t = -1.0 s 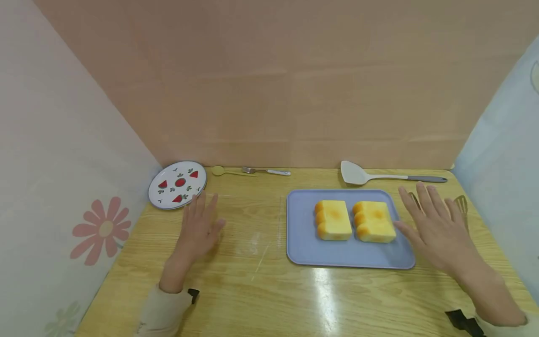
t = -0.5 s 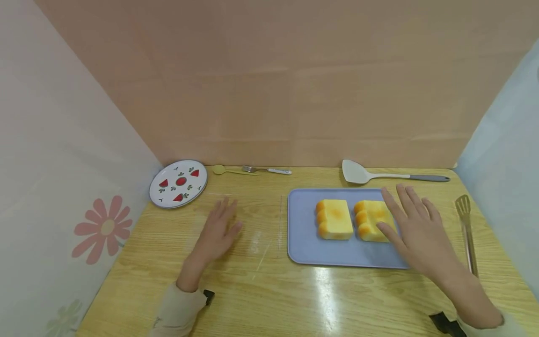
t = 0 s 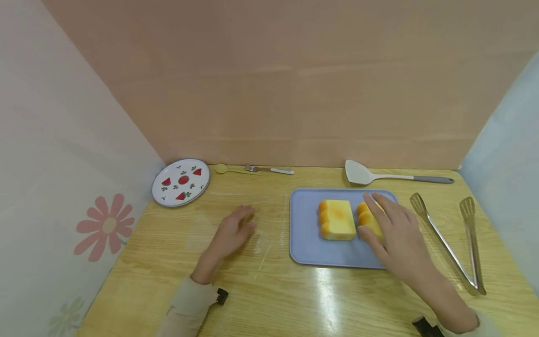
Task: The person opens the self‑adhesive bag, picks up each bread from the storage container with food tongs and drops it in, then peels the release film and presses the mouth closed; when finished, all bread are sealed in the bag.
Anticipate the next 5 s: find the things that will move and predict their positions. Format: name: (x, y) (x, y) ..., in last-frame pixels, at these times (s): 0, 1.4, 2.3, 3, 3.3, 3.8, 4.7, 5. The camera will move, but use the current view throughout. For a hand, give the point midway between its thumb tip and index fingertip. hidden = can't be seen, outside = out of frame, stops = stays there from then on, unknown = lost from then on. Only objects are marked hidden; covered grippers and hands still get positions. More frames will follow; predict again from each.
left hand: (257, 218) (271, 216) (269, 215) (267, 212) (265, 210) (260, 208) stops
right hand: (366, 212) (312, 243) (295, 248) (284, 237) (282, 235) (279, 241) (279, 239) (279, 234)

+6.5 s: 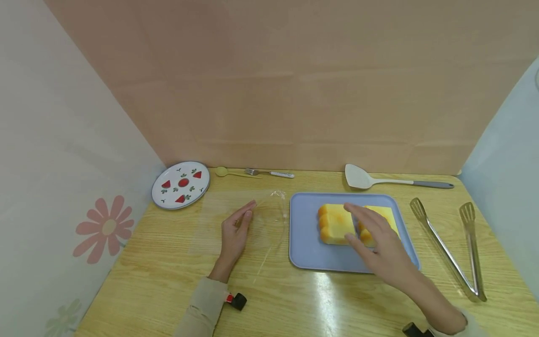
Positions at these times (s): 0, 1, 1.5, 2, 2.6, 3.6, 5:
metal food tongs: (458, 247) (458, 247) (458, 247) (458, 247) (458, 233) (436, 214) (391, 220)
right hand: (351, 222) (447, 216) (471, 227) (469, 242) (471, 241) (445, 221) (400, 225)

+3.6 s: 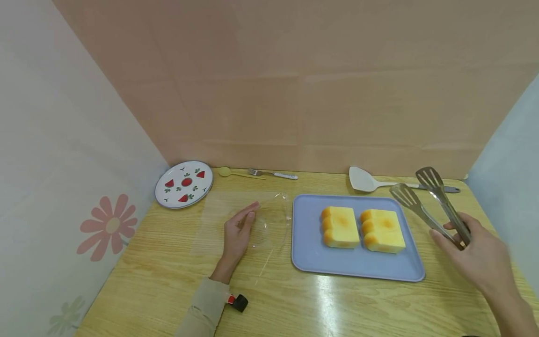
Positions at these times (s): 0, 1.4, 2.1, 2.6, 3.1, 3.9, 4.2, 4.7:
yellow bread slice: (340, 227) (340, 227) (339, 226) (327, 220) (318, 212) (290, 212) (288, 214) (284, 219)
metal food tongs: (444, 220) (397, 225) (387, 225) (376, 223) (365, 219) (330, 228) (325, 230) (322, 232)
right hand: (451, 226) (405, 229) (398, 231) (386, 230) (374, 227) (341, 233) (338, 238) (334, 238)

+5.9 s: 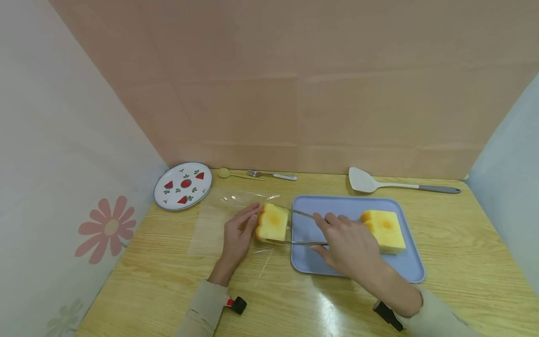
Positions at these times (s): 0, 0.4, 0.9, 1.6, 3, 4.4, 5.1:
yellow bread slice: (272, 224) (267, 226) (265, 227) (263, 225) (261, 225) (258, 228) (243, 219)
metal food tongs: (308, 230) (304, 230) (310, 234) (305, 232) (299, 231) (294, 235) (288, 231)
right hand: (318, 236) (314, 236) (319, 239) (315, 239) (309, 237) (304, 241) (302, 237)

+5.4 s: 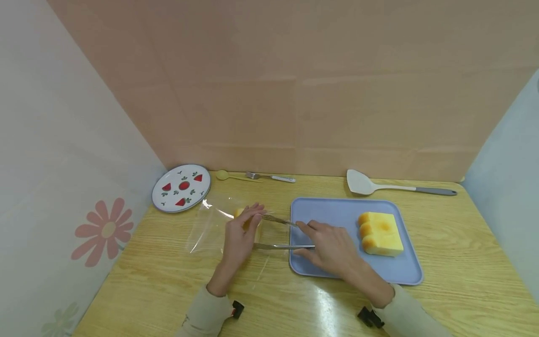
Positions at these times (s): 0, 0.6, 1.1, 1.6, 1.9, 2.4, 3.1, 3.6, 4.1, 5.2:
yellow bread slice: (239, 223) (236, 224) (234, 227) (233, 225) (231, 226) (230, 223) (227, 225) stops
metal food tongs: (286, 235) (284, 235) (282, 237) (280, 236) (277, 233) (275, 234) (272, 234) (277, 235) (289, 235) (317, 230)
right hand: (299, 241) (295, 241) (292, 244) (293, 243) (291, 240) (287, 243) (283, 244) (288, 244) (299, 243) (320, 235)

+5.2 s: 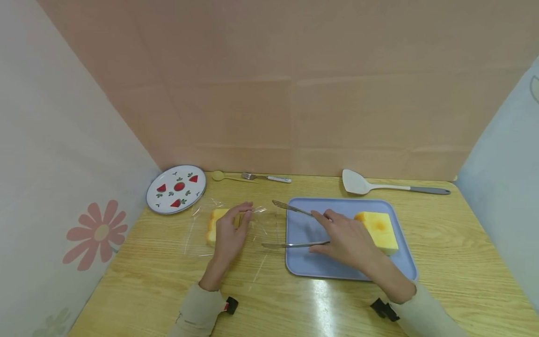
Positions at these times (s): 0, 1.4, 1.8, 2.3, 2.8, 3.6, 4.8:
yellow bread slice: (377, 231) (377, 231) (377, 231) (377, 231) (377, 231) (359, 228) (296, 218)
metal food tongs: (313, 230) (365, 224) (389, 228) (412, 233) (421, 240) (402, 240) (330, 236)
right hand: (316, 235) (376, 230) (400, 232) (425, 240) (434, 246) (416, 247) (341, 245)

